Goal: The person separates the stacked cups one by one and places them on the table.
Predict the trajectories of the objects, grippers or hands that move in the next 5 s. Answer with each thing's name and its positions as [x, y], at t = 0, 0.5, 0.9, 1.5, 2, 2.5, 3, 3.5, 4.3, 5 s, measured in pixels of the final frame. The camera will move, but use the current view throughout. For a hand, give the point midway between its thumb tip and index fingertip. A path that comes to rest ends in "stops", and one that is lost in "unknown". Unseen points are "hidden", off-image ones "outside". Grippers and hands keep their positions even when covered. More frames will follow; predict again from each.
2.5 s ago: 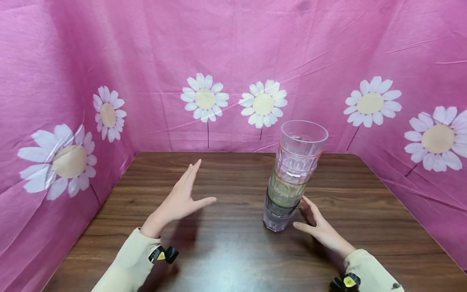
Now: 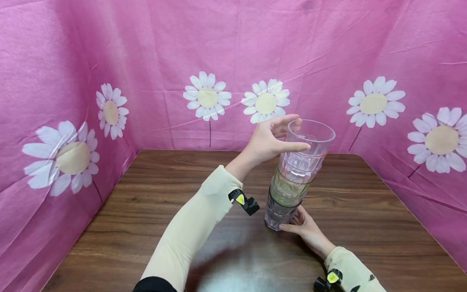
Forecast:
clear plastic cup: [307, 146] [308, 141] [304, 121] [267, 105] [232, 118] [204, 134] [183, 149] [173, 162] [170, 168] [170, 167]
left hand: [310, 131] [310, 127] [300, 105] [263, 89] [229, 106] [200, 122] [179, 141] [168, 157] [163, 165] [155, 145]

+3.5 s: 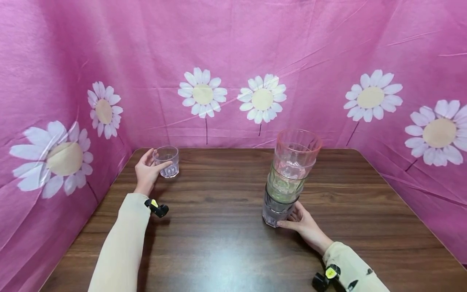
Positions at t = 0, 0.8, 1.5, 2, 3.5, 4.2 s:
left hand: [163, 156] [159, 164] [149, 144] [200, 130] [299, 142] [300, 142]

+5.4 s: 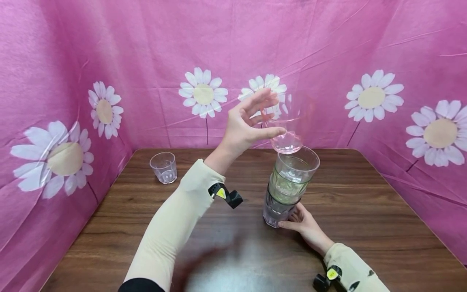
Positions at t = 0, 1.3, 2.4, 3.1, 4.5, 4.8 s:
pink plastic cup: [287, 123] [230, 146] [209, 165] [205, 167] stops
left hand: [281, 109] [227, 135] [207, 160] [202, 162] [224, 136] [252, 137]

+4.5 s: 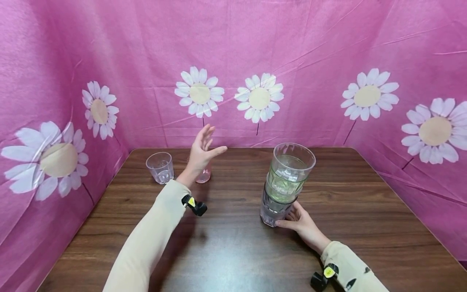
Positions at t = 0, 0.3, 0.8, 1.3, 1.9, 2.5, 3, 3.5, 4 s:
clear plastic cup: [292, 165] [292, 165] [292, 165] [292, 165] [292, 165] [290, 153] [271, 130] [247, 135] [239, 152]
left hand: [220, 136] [248, 136] [285, 148] [294, 155] [296, 157] [292, 143] [270, 119] [247, 124] [241, 144]

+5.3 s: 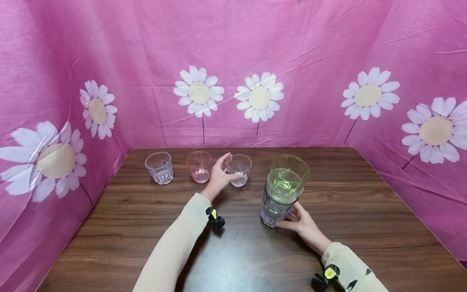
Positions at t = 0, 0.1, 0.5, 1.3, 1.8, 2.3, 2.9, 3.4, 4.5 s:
green plastic cup: [287, 176] [287, 176] [287, 176] [287, 176] [290, 176] [289, 175] [289, 168] [280, 152] [223, 176]
left hand: [241, 165] [241, 165] [240, 161] [267, 150] [293, 169] [294, 171] [291, 160] [281, 144] [223, 173]

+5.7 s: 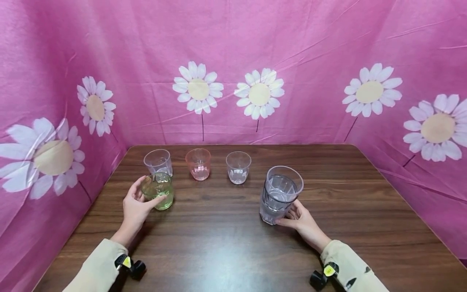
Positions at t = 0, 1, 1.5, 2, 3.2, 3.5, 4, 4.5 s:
left hand: [157, 188] [152, 179] [165, 159] [209, 161] [283, 177] [287, 177] stops

